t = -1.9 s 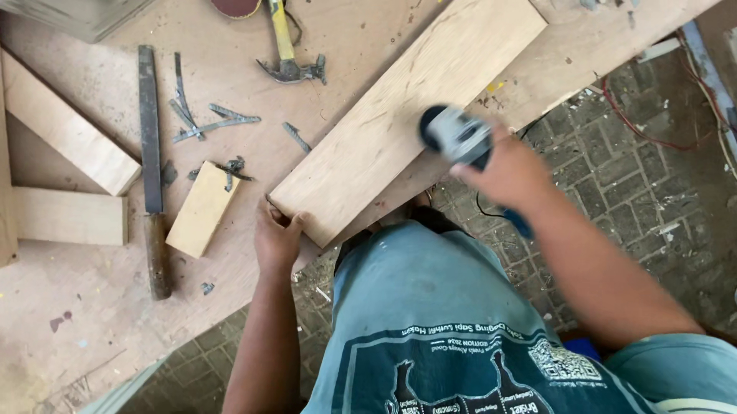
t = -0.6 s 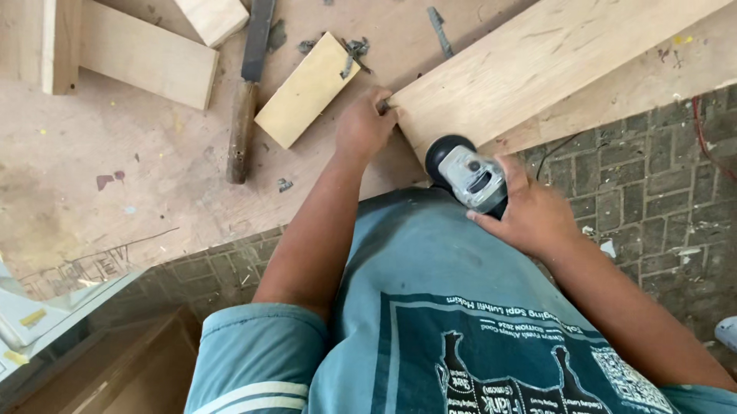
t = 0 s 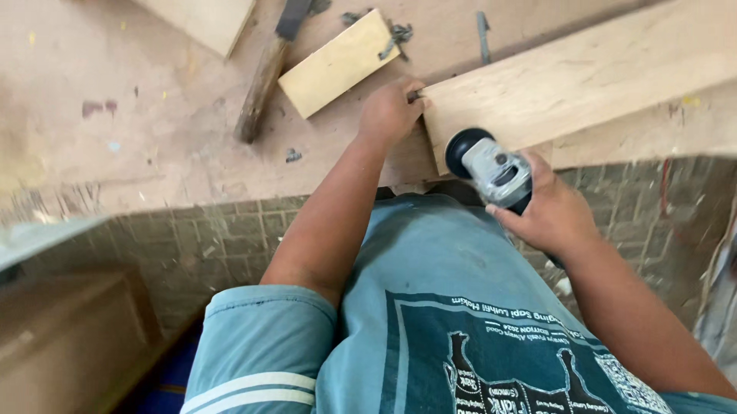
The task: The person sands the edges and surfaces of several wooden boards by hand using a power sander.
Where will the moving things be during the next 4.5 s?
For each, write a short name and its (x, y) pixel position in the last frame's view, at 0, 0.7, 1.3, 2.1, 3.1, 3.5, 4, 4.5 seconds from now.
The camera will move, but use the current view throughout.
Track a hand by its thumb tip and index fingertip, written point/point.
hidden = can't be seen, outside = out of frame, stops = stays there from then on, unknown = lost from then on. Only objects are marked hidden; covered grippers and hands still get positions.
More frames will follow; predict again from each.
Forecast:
angle grinder with sanding disc: (504, 184) (499, 137) (491, 129) (485, 111) (482, 130) (482, 142) (492, 129) (481, 148)
long bare wooden board: (582, 83) (575, 104) (581, 86) (552, 92) (545, 94) (546, 96) stops
left hand: (424, 103)/(423, 91) (534, 216)/(532, 200) (510, 191)/(509, 160) (515, 182)/(513, 155) (522, 186)/(516, 163) stops
right hand: (491, 212)/(526, 154) (493, 166)/(500, 101) (483, 160)/(492, 92) (478, 133)/(491, 73) (478, 154)/(482, 97) (485, 167)/(481, 109) (489, 157)/(491, 100) (481, 177)/(478, 119)

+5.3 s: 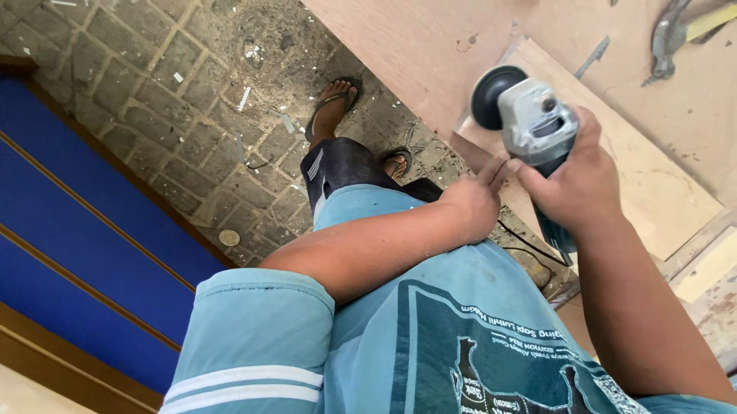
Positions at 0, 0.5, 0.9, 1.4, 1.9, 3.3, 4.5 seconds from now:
angle grinder with sanding disc: (538, 140) (562, 107) (579, 105) (606, 132) (670, 192) (704, 224) outside
long bare wooden board: (591, 155) (599, 151) (603, 153) (615, 162) (612, 170) (606, 175) (611, 169)
left hand: (489, 209)/(497, 186) (494, 209)/(501, 187) (496, 204)/(503, 185) (483, 205)/(492, 184) (472, 219)/(487, 182) (567, 145)/(589, 97) (581, 146)/(599, 100)
right hand: (510, 168)/(566, 111) (534, 123)/(600, 74) (550, 115)/(622, 78) (581, 130)/(650, 116) (656, 182)/(706, 186) (693, 219)/(721, 231) (731, 230)/outside

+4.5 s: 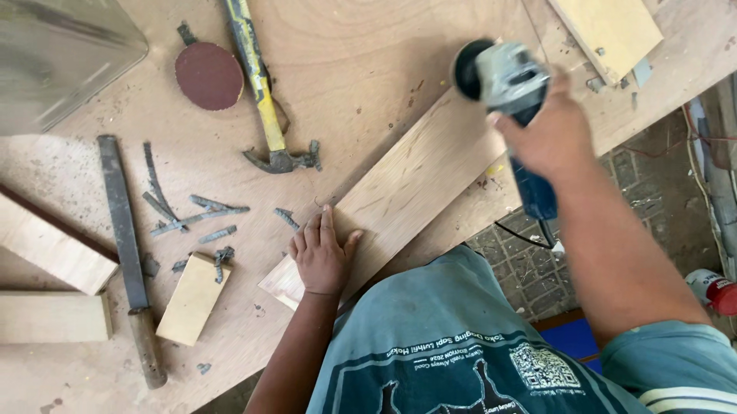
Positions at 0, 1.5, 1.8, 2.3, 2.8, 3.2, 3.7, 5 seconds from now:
angle grinder with sanding disc: (518, 101) (637, 265) (657, 221) (586, 247) (597, 207) (581, 244) (584, 230) (581, 223)
long bare wooden board: (397, 190) (376, 235) (379, 245) (386, 249) (413, 239) (435, 229) (441, 227) (446, 225)
left hand: (360, 231)/(325, 209) (338, 211)/(320, 210) (376, 217)/(349, 207) (452, 245)/(405, 230) stops
right hand: (495, 119)/(553, 68) (624, 271)/(678, 246) (645, 240)/(681, 189) (603, 274)/(582, 216) (596, 237)/(598, 178) (596, 269)/(573, 216) (595, 256)/(576, 208) (591, 251)/(575, 203)

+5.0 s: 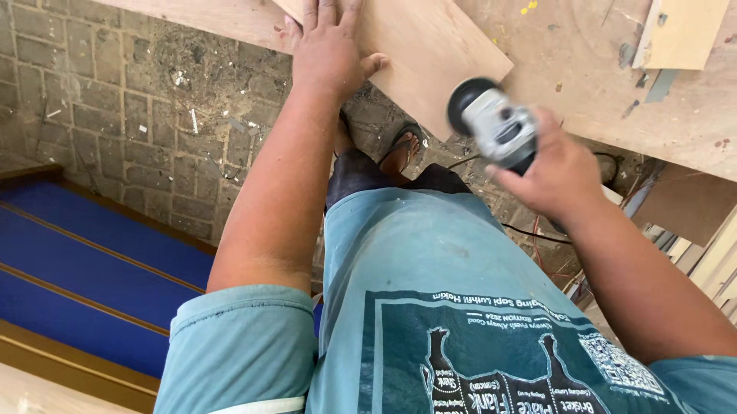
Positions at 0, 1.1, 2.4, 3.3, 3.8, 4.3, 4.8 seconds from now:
angle grinder with sanding disc: (509, 138) (496, 152) (501, 134) (609, 212) (608, 219) (654, 219) (617, 204)
long bare wooden board: (397, 40) (352, 2) outside outside outside outside outside
left hand: (385, 62)/outside (384, 63)/outside (381, 61)/outside (427, 98)/(418, 103) (377, 142)/(347, 109) (532, 74)/(515, 94) (450, 15)/outside
right hand: (491, 175)/(523, 113) (490, 184)/(521, 117) (489, 169)/(522, 106) (588, 217)/(649, 195) (591, 221)/(630, 218) (633, 222)/(701, 213) (600, 198)/(655, 202)

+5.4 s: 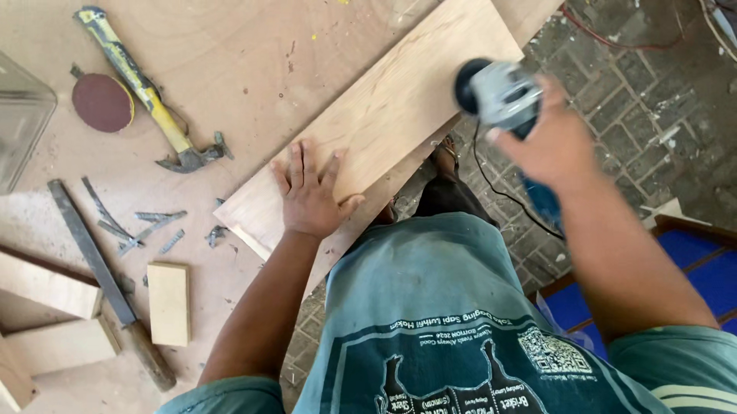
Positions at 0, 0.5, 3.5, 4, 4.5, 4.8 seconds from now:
angle grinder with sanding disc: (515, 113) (499, 118) hidden (731, 145) (615, 243) (562, 280)
long bare wooden board: (371, 123) (373, 120) outside outside hidden hidden
long white laminated board: hidden hidden outside outside (447, 114) (413, 147)
left hand: (362, 198)/(341, 150) (358, 199)/(338, 150) outside (349, 45)/(317, 34) (322, 220)/(321, 210) (323, 241)/(320, 228)
right hand: (492, 141)/(535, 85) (478, 145)/(518, 95) unknown

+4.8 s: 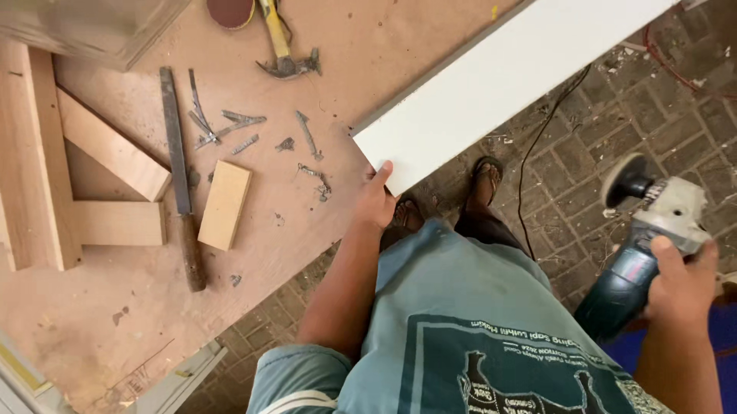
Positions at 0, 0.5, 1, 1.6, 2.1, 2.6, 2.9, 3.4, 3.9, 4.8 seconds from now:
angle grinder with sanding disc: (647, 247) (537, 220) (460, 237) (478, 216) (457, 233) (466, 220) (507, 188) (568, 150) (546, 161) (616, 114)
long white laminated board: (507, 71) (478, 100) (459, 124) (452, 132) (442, 138) (447, 134) (446, 129) (454, 121) (471, 109) (518, 66)
left hand: (388, 160)/(387, 152) (388, 152)/(367, 163) (417, 124)/(406, 94) (415, 127)/(404, 97) (414, 126)/(404, 97) (412, 126)/(403, 98) (413, 127)/(404, 97) (410, 127)/(403, 97) (427, 99)/(428, 75) (505, 53)/(492, 21)
right hand: (660, 235)/(682, 225) (524, 237)/(563, 199) (459, 266)/(477, 214) (467, 240)/(493, 208) (456, 260)/(477, 209) (460, 247)/(485, 204) (491, 212)/(534, 173) (548, 164)/(603, 131) (533, 182)/(569, 152) (595, 136)/(649, 97)

